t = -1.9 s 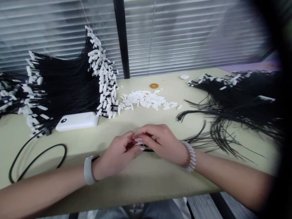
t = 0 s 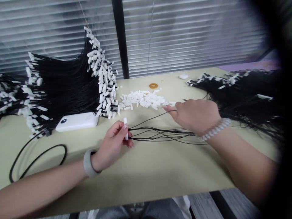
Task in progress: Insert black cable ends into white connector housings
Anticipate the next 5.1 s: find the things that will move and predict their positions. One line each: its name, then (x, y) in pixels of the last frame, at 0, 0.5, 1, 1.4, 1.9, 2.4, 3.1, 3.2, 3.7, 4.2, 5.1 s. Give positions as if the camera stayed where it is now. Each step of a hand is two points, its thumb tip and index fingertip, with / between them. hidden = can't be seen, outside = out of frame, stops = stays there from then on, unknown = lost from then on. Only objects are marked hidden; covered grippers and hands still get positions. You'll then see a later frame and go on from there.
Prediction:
white connector housing: (125, 122) (123, 120) (132, 127) (133, 128) (135, 130) (135, 131) (131, 127) (132, 127) (132, 126) (131, 125) (133, 128)
black cable bundle with white connector: (161, 134) (162, 131) (156, 143) (153, 145) (153, 148) (155, 150) (150, 144) (149, 144) (147, 144) (160, 140) (154, 145)
left hand: (128, 127)/(126, 133) (126, 125)/(125, 130) (132, 131)/(131, 137) (134, 132)/(132, 138) (136, 135)/(134, 141) (137, 135)/(136, 142) (135, 132)/(134, 138) (136, 132)/(134, 139) (134, 131)/(133, 138) (134, 129)/(132, 137) (136, 132)/(134, 139)
right hand: (165, 108)/(181, 113) (212, 70)/(205, 64) (147, 121)/(145, 122) (146, 126)/(143, 127) (146, 129)/(144, 129) (145, 127)/(144, 124) (144, 135)/(146, 142) (143, 137)/(144, 142) (146, 137)/(147, 139) (181, 89)/(178, 86) (147, 127)/(147, 133)

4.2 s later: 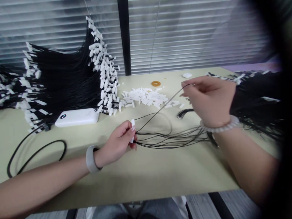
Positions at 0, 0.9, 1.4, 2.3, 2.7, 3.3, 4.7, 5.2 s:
white connector housing: (133, 123) (135, 125) (137, 126) (127, 119) (125, 119) (134, 126) (130, 122) (133, 124)
black cable bundle with white connector: (162, 139) (156, 143) (156, 144) (158, 131) (152, 131) (151, 141) (162, 135) (154, 140)
left hand: (136, 127)/(134, 135) (138, 130)/(135, 137) (139, 132)/(136, 138) (130, 124)/(131, 130) (130, 123)/(130, 128) (137, 131)/(137, 137) (134, 126)/(133, 133) (135, 128)/(135, 134)
right hand: (187, 87)/(184, 83) (149, 125)/(149, 131) (149, 127)/(149, 133) (162, 105)/(166, 109) (160, 138)/(170, 145) (149, 134)/(156, 144) (190, 87)/(188, 70) (153, 121)/(150, 123)

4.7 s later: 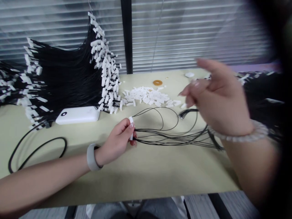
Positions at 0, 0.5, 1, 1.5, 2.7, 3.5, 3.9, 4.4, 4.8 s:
white connector housing: (131, 120) (134, 123) (135, 124) (138, 128) (132, 121) (133, 121) (134, 122) (135, 123) (136, 124)
black cable bundle with white connector: (163, 135) (155, 140) (156, 142) (156, 148) (149, 134) (160, 137) (163, 135) (159, 139) (156, 141)
left hand: (135, 125)/(134, 132) (136, 127)/(136, 133) (138, 129)/(136, 135) (140, 133)/(139, 140) (136, 125)/(135, 132) (136, 125)/(135, 133) (136, 126)/(135, 134) (138, 128)/(136, 135) (139, 128)/(137, 136)
right hand: (193, 86)/(192, 69) (155, 120)/(151, 123) (153, 123)/(149, 122) (148, 126)/(146, 127) (151, 132)/(151, 134) (159, 118)/(158, 119) (202, 80)/(194, 75) (154, 118)/(153, 120) (153, 121)/(154, 125)

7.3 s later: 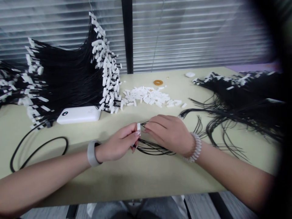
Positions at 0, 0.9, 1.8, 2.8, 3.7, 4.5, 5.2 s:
white connector housing: (139, 127) (140, 125) (131, 118) (132, 119) stops
black cable bundle with white connector: (155, 147) (158, 146) (152, 130) (161, 130) (154, 135) stops
left hand: (141, 132)/(141, 138) (143, 131)/(143, 137) (136, 123)/(137, 128) stops
right hand: (149, 129)/(149, 129) (151, 129)/(150, 128) (151, 127)/(161, 137) (179, 99)/(175, 99) (156, 118)/(153, 120) (154, 124)/(152, 124) (154, 121)/(151, 120)

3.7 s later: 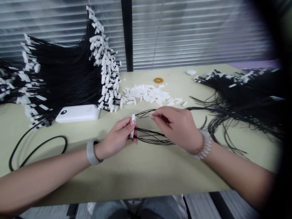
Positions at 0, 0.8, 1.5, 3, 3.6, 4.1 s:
black cable bundle with white connector: (154, 134) (152, 134) (154, 136) (147, 127) (159, 126) (158, 126)
right hand: (156, 117)/(153, 119) (154, 123)/(152, 122) (154, 119)/(150, 119) (150, 128)/(151, 129) (175, 95)/(174, 96) (174, 95)/(171, 97)

